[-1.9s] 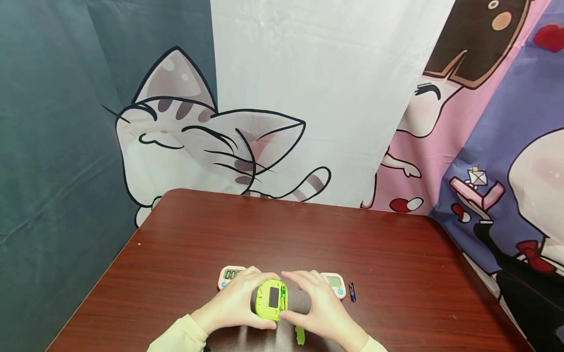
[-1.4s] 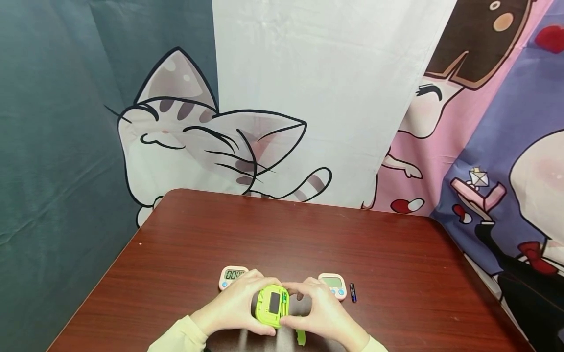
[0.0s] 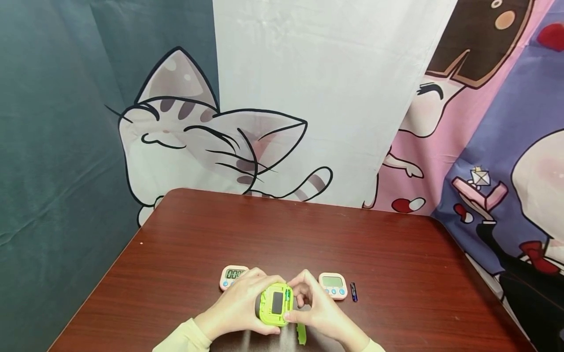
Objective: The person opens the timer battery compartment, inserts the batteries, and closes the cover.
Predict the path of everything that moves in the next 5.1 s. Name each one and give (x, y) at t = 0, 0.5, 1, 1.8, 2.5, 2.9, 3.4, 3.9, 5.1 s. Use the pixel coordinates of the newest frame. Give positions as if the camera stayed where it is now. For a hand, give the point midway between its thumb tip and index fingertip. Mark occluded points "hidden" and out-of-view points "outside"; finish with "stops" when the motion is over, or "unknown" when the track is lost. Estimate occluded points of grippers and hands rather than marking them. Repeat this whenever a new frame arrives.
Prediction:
green battery cover: (301, 333) (301, 333) (301, 333) (300, 324) (302, 320) (302, 314) (295, 310) (292, 307) (293, 312)
right hand: (285, 303) (285, 300) (291, 309) (293, 330) (296, 324) (295, 315) (293, 307) (291, 304) (290, 314)

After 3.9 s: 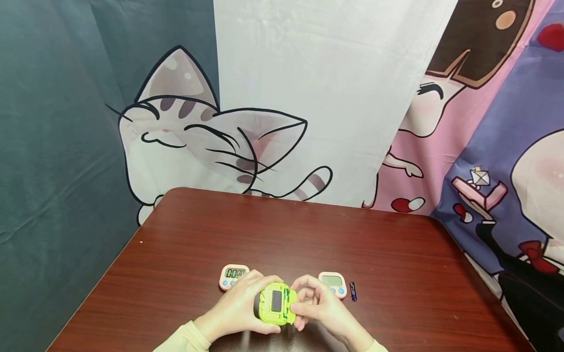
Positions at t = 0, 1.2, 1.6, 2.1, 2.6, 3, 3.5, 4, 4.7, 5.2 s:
green digital timer: (274, 303) (280, 311) (281, 310) (280, 304) (277, 293) stops
green battery cover: (292, 306) (292, 311) (294, 309) (291, 303) (289, 293) (290, 293) (289, 293) hidden hidden hidden
left hand: (281, 309) (286, 317) (288, 316) (286, 309) (282, 298) (283, 300) (280, 293) (278, 291) (276, 295) (276, 298)

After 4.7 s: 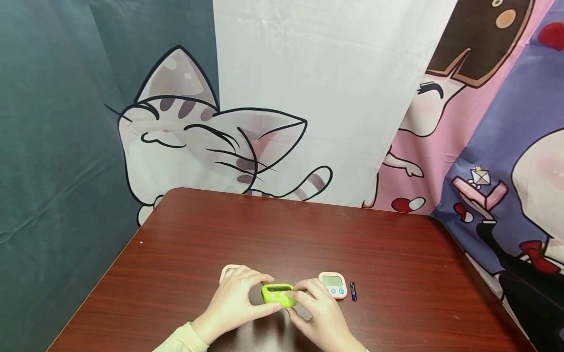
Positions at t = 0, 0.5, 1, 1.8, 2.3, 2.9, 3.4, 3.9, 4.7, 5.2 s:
green digital timer: (279, 294) (279, 293) (280, 293) (285, 297) (286, 298) (294, 291) (293, 289) (291, 286) (288, 288) (283, 283)
left hand: (276, 296) (276, 298) (276, 297) (280, 302) (283, 302) (287, 293) (285, 291) (281, 290) (277, 294) (279, 287)
right hand: (287, 304) (285, 304) (283, 302) (287, 302) (292, 303) (296, 297) (295, 294) (293, 289) (290, 289) (292, 283)

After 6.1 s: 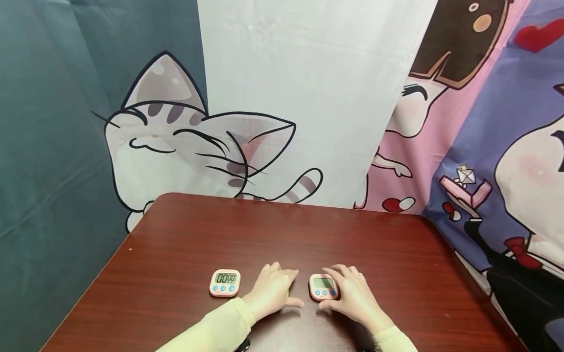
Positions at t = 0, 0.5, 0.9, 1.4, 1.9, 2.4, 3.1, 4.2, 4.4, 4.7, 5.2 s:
pink digital timer: (323, 286) (323, 286) (323, 286) (325, 287) (324, 288) (323, 285) (315, 279) (310, 280) stops
left hand: (300, 291) (308, 291) (315, 296) (315, 295) (315, 299) (315, 296) (309, 294) (313, 288) (312, 288) (311, 286) (313, 281)

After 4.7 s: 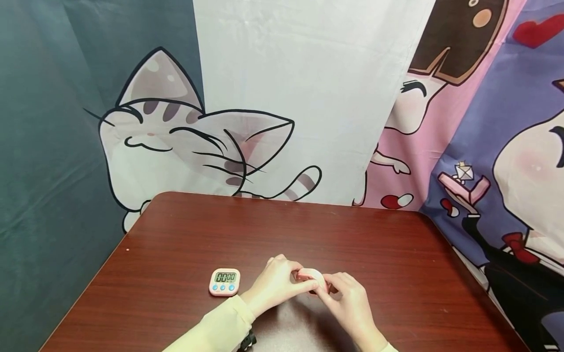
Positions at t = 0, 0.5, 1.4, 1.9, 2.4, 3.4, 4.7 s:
pink digital timer: (312, 279) (311, 281) (312, 282) (311, 288) (310, 289) (308, 291) (305, 287)
pink battery cover: hidden (321, 278) (324, 279) (323, 286) stops
right hand: (317, 286) (319, 281) (319, 278) (317, 285) (318, 286) (317, 299) (317, 288)

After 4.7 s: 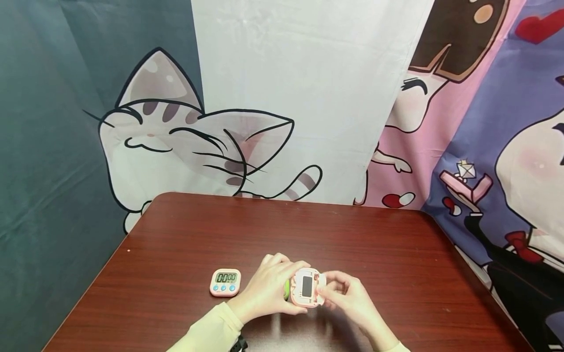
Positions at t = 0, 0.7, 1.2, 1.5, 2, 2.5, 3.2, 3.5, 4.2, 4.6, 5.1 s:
pink battery cover: (322, 289) (326, 296) (328, 327) (329, 333) stops
right hand: (318, 288) (326, 288) (324, 321) (325, 328) (327, 330) (331, 308) (343, 294) (342, 296) (341, 289) (342, 293) (339, 293)

